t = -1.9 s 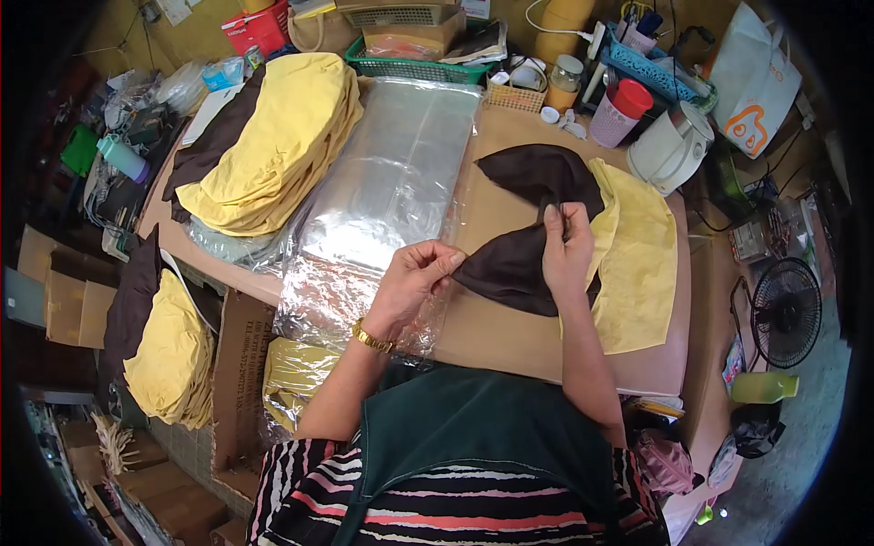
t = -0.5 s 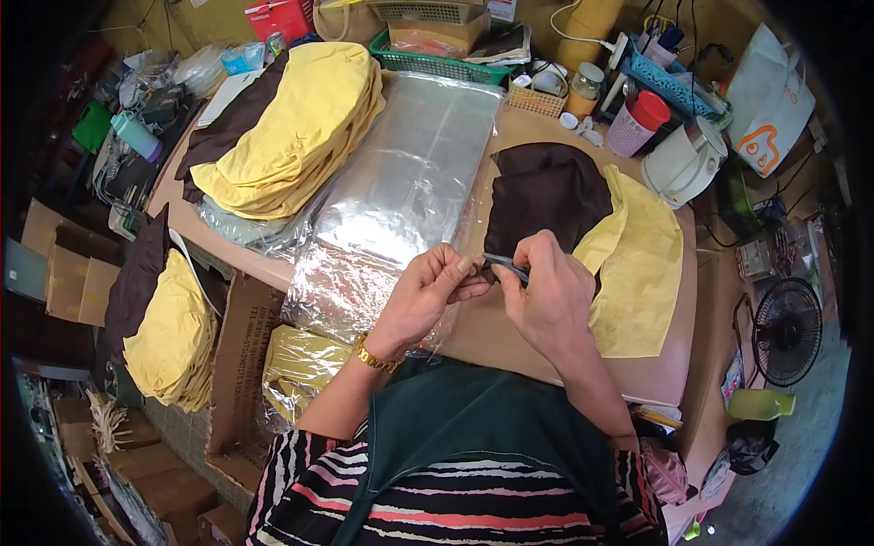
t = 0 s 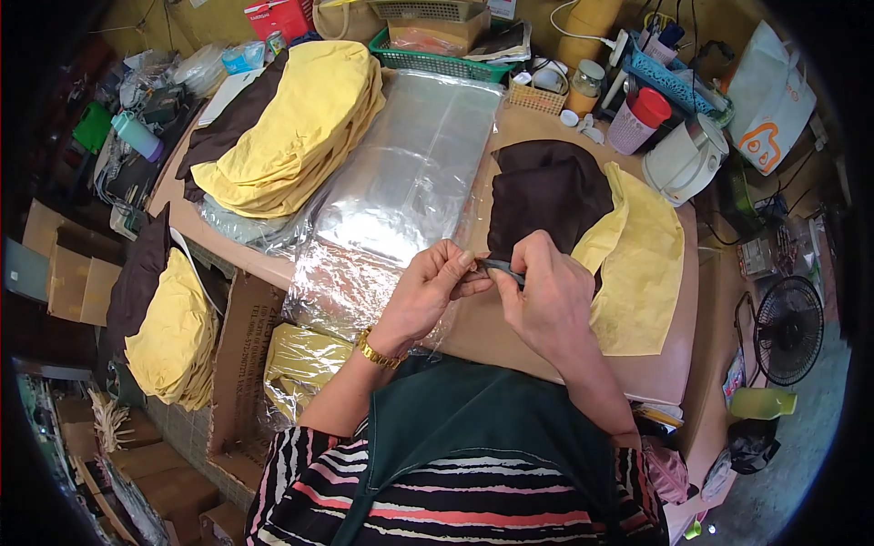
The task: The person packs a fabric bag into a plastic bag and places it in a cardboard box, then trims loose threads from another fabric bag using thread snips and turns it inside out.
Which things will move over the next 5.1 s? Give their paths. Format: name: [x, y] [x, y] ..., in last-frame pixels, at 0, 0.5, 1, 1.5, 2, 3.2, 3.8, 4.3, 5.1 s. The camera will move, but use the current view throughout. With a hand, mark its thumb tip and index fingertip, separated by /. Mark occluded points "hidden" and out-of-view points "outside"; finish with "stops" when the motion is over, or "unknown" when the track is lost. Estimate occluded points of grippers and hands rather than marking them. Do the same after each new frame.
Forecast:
black thread snips: [504, 269] [512, 266] [527, 225] [566, 236] [545, 247] hidden hidden [511, 281] [536, 266]
left hand: [462, 249]/[470, 265] [460, 248]/[469, 269] [477, 268]/[467, 252] [505, 256]/[505, 240] [465, 241]/[474, 245] [384, 231]/[395, 243] [466, 280]/[458, 288] [482, 293]/[468, 288] [476, 245]/[467, 257]
right hand: [504, 280]/[522, 258] [511, 274]/[531, 256] [500, 231]/[505, 231] [537, 220]/[548, 231] [518, 240]/[533, 235] [535, 246]/[555, 235] [562, 248]/[573, 240] [507, 278]/[513, 270] [507, 264]/[518, 263]

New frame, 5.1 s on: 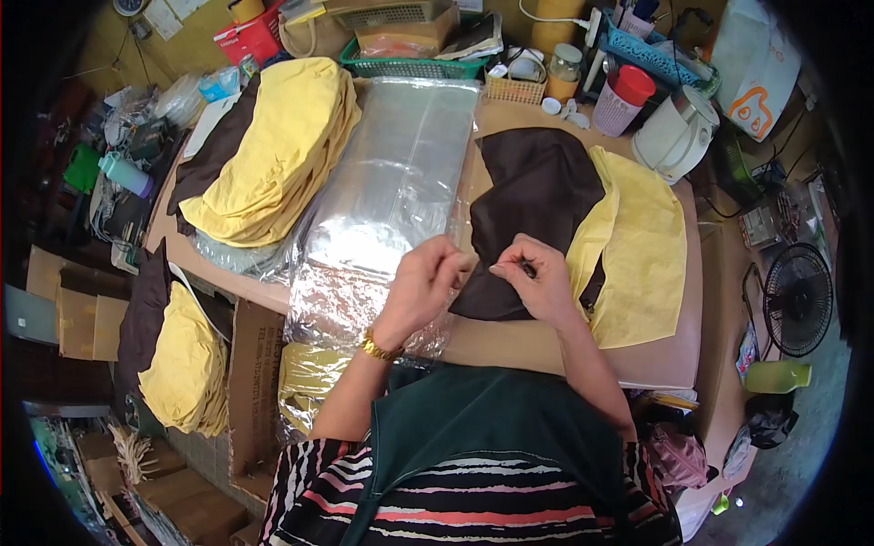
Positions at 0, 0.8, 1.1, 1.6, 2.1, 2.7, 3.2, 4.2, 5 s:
yellow fabric bag with brown lining: [576, 235] [582, 234] [582, 233] [580, 235] [584, 234] [587, 235] [599, 230] [598, 231] [583, 233]
black thread snips: [526, 269] [527, 272] [532, 271] [527, 274] [502, 259] [515, 257] [566, 237] hidden [515, 296]
left hand: [461, 255]/[453, 268] [472, 252]/[474, 260] [449, 237]/[457, 256] [469, 255]/[471, 261] [454, 248]/[458, 259] [458, 254]/[462, 264] [421, 236]/[434, 241] [463, 239]/[476, 249] [418, 246]/[440, 257]
right hand: [496, 270]/[507, 268] [505, 265]/[514, 260] [506, 263]/[517, 259] [503, 262]/[516, 263] [501, 272]/[510, 244] [496, 259]/[511, 242] [526, 220]/[543, 238] [511, 269]/[512, 244] [510, 294]/[512, 280]

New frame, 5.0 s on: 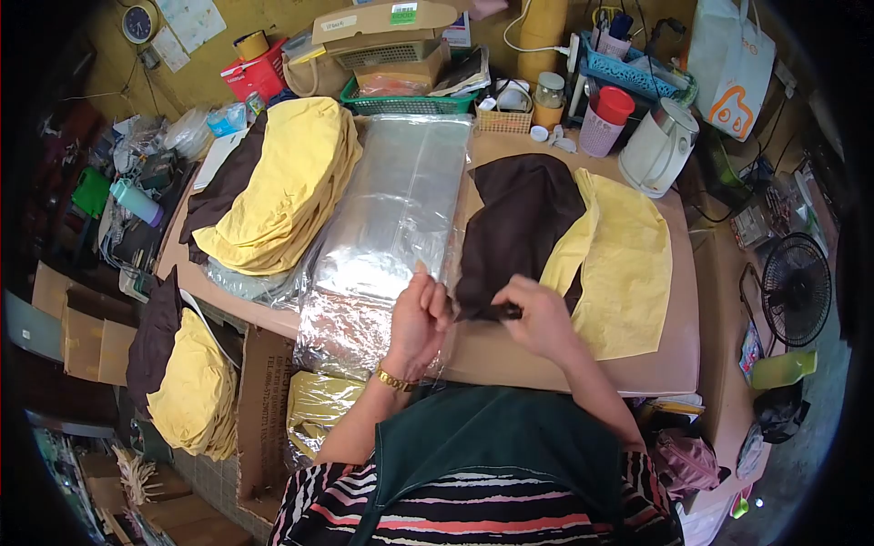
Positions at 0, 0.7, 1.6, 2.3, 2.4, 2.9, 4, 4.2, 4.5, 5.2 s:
yellow fabric bag with brown lining: [567, 248] [585, 265] [579, 244] [506, 280] [507, 281] [501, 280] [519, 250] [473, 226] [474, 245] [453, 270]
black thread snips: [508, 311] hidden hidden hidden hidden hidden hidden hidden hidden [554, 166]
left hand: [417, 269]/[438, 279] [370, 181]/[373, 178] [423, 229]/[438, 242] [398, 262]/[361, 223] [415, 278]/[371, 225] [392, 258]/[363, 231] [289, 228]/[300, 218] [290, 176]/[302, 178] [357, 259]/[333, 237] [346, 301]/[352, 288]
right hand: [503, 310]/[504, 297] [668, 296]/[661, 276] [684, 264]/[672, 254] [568, 221]/[579, 218] [527, 253]/[536, 228] [609, 226]/[622, 214] [683, 202]/[684, 191] [628, 167]/[629, 160] [581, 203]/[587, 192] [554, 183]/[547, 168]

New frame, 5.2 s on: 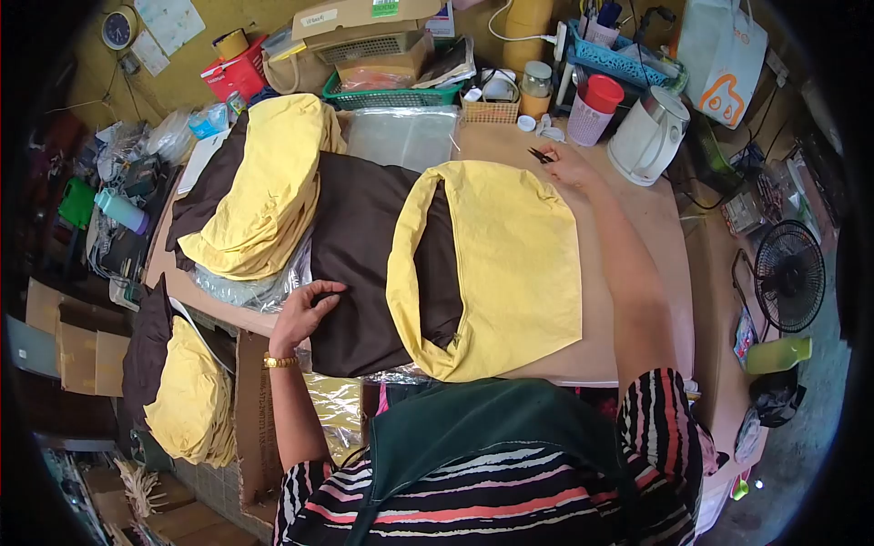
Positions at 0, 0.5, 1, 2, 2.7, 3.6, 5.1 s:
yellow fabric bag with brown lining: [444, 266] [315, 202] [454, 252] [456, 251] [474, 263] [508, 184] [493, 268]
black thread snips: [542, 156] [547, 171] [562, 175] stops
left hand: [336, 303]/[341, 289] [262, 99]/[281, 21] [518, 353]/[564, 296] [528, 291]/[528, 281] [477, 289]/[472, 274] [536, 310]/[556, 299] [409, 334]/[425, 237]
right hand: [543, 174]/[536, 158] [554, 167]/[559, 144] [586, 245]/[576, 231] [536, 296]/[537, 245] [549, 339]/[558, 330] [542, 191]/[553, 155] [607, 297]/[608, 268]

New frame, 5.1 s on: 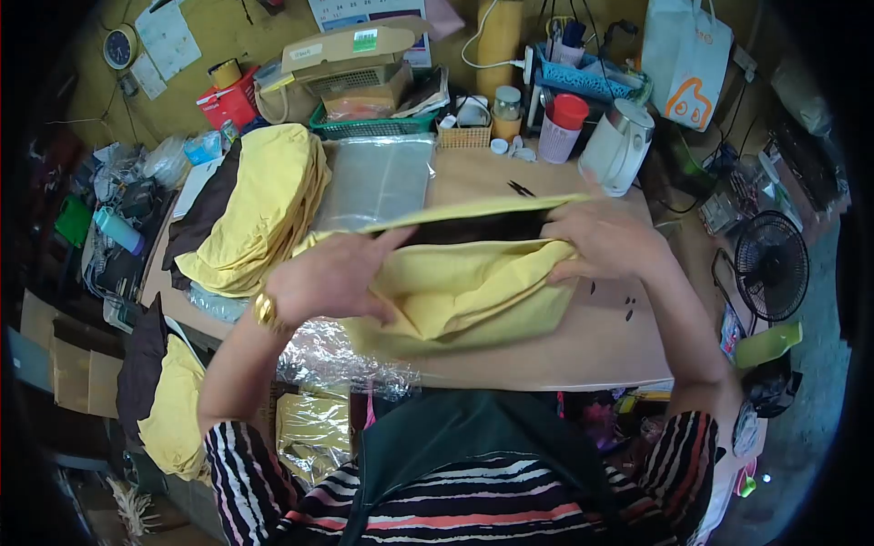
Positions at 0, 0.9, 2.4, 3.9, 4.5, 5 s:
yellow fabric bag with brown lining: [457, 273] [473, 270] [472, 249] [477, 252] [466, 249] [458, 244]
left hand: [384, 335]/[397, 248] [491, 321]/[491, 311] [395, 303]/[360, 269] [404, 218]/[399, 206] [401, 320]/[391, 317] [442, 314]/[437, 288]
right hand: [568, 294]/[567, 268] [462, 355]/[465, 322] [465, 314]/[467, 315] [533, 186]/[534, 174] [520, 322]/[527, 323] [522, 312]/[534, 314]

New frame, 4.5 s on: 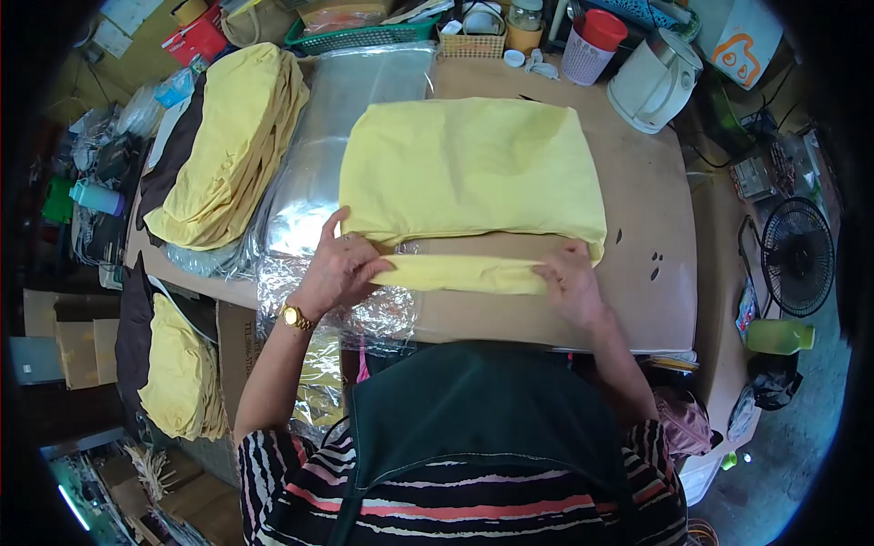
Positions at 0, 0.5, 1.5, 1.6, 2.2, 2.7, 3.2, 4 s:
yellow fabric bag with brown lining: [471, 180] [461, 175] [459, 177] stops
black thread snips: [527, 98] [527, 98] [556, 109] [558, 109] [493, 294] [486, 299] [484, 293] [416, 252]
left hand: [389, 268]/[377, 263] [439, 266]/[432, 232] [474, 269]/[454, 279] [468, 270]/[450, 281] [462, 262]/[464, 277] [455, 262]/[473, 267] [466, 280]/[465, 283] [384, 275]/[367, 240]
right hand: [533, 274]/[542, 275] [537, 264]/[552, 268] [560, 119]/[555, 110] [570, 118]/[567, 113] [505, 302]/[525, 291] [494, 295]/[523, 291] [495, 286]/[522, 286] [423, 248]/[424, 238]

